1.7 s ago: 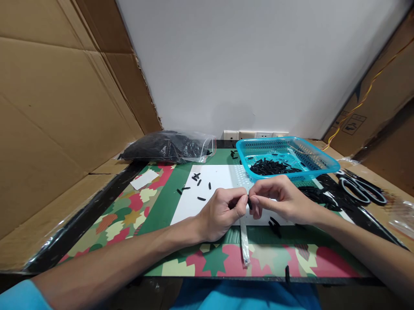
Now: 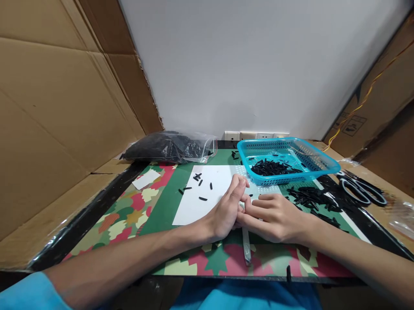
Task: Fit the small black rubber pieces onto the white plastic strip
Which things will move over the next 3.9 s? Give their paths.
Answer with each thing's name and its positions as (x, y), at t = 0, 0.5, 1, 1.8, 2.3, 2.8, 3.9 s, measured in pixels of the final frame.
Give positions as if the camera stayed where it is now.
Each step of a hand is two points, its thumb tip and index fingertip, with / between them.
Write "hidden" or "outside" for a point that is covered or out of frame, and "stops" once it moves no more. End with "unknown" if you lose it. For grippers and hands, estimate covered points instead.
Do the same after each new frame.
small black rubber piece: hidden hidden (251, 188) (251, 189) (254, 195) (253, 201) (253, 195)
left hand: (247, 178)/(250, 189) (244, 175)/(250, 187) (251, 183)/(243, 199) (249, 183)/(243, 201) (252, 192)/(248, 206) (249, 200)/(246, 211) (246, 196)/(245, 206)
right hand: (245, 218)/(240, 220) (247, 214)/(243, 218) (259, 188)/(256, 191) (258, 189)/(257, 192) (258, 198)/(261, 207) (254, 209)/(261, 218) (259, 200)/(259, 210)

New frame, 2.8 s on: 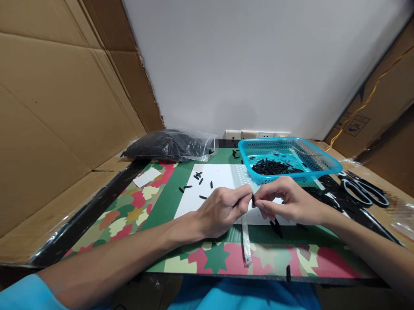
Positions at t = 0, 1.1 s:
right hand: (254, 208)/(260, 217) (259, 199)/(259, 209)

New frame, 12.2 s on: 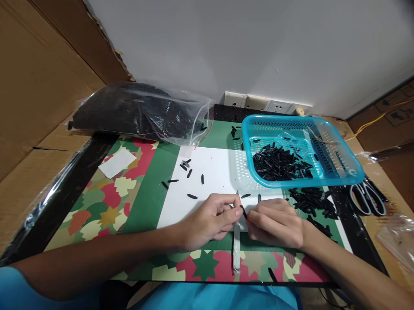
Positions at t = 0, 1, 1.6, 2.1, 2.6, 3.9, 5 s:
small black rubber piece: (244, 212) (243, 209) (240, 206) (237, 206) (236, 205) (243, 200) (245, 214)
left hand: (250, 211)/(234, 222) (245, 205)/(235, 218) (245, 208)/(227, 219) (243, 205)/(225, 220) (245, 205)/(227, 220) (240, 202)/(236, 215) (234, 224)/(235, 237)
right hand: (248, 224)/(249, 227) (249, 215)/(249, 225) (244, 214)/(240, 216) (243, 217)/(236, 210) (251, 226)/(234, 212) (251, 205)/(241, 201) (254, 216)/(246, 221)

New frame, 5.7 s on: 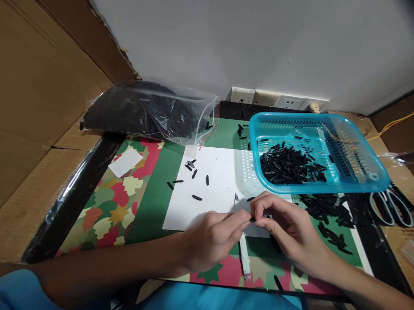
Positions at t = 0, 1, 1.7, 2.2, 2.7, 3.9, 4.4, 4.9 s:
left hand: (240, 227)/(241, 237) (241, 228)/(241, 244) (241, 229)/(242, 243) (239, 223)/(242, 231) (234, 222)/(246, 232) (241, 221)/(246, 225) (241, 220)/(247, 229) (240, 221)/(244, 233)
right hand: (256, 216)/(257, 225) (263, 226)/(255, 230) (253, 220)/(256, 230) (257, 213)/(257, 219) (256, 225)/(261, 225) (258, 222)/(260, 222) (259, 224)/(256, 221) (260, 226)/(255, 228)

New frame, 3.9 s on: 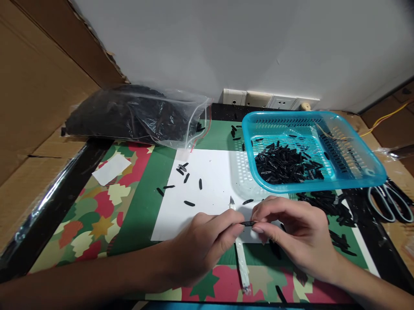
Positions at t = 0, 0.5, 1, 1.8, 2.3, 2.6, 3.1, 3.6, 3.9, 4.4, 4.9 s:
small black rubber piece: (248, 224) (248, 225) (248, 227) (244, 223) (242, 216) (241, 219) (293, 158) hidden hidden hidden hidden
left hand: (237, 226)/(242, 230) (237, 226)/(244, 235) (236, 227)/(241, 240) (238, 219)/(232, 235) (232, 207)/(228, 230) (232, 207)/(230, 228) (228, 190)/(232, 211) (227, 184)/(234, 192) (228, 185)/(234, 200) (245, 210)/(235, 226) (247, 212)/(242, 220)
right hand: (255, 227)/(257, 227) (256, 229)/(253, 226) (257, 231)/(252, 234) (258, 231)/(247, 228) (254, 221)/(249, 221) (250, 224)/(245, 222) (302, 176)/(296, 169) (228, 275)/(211, 256) (232, 294)/(210, 270) (271, 233)/(250, 236) (264, 219)/(255, 222)

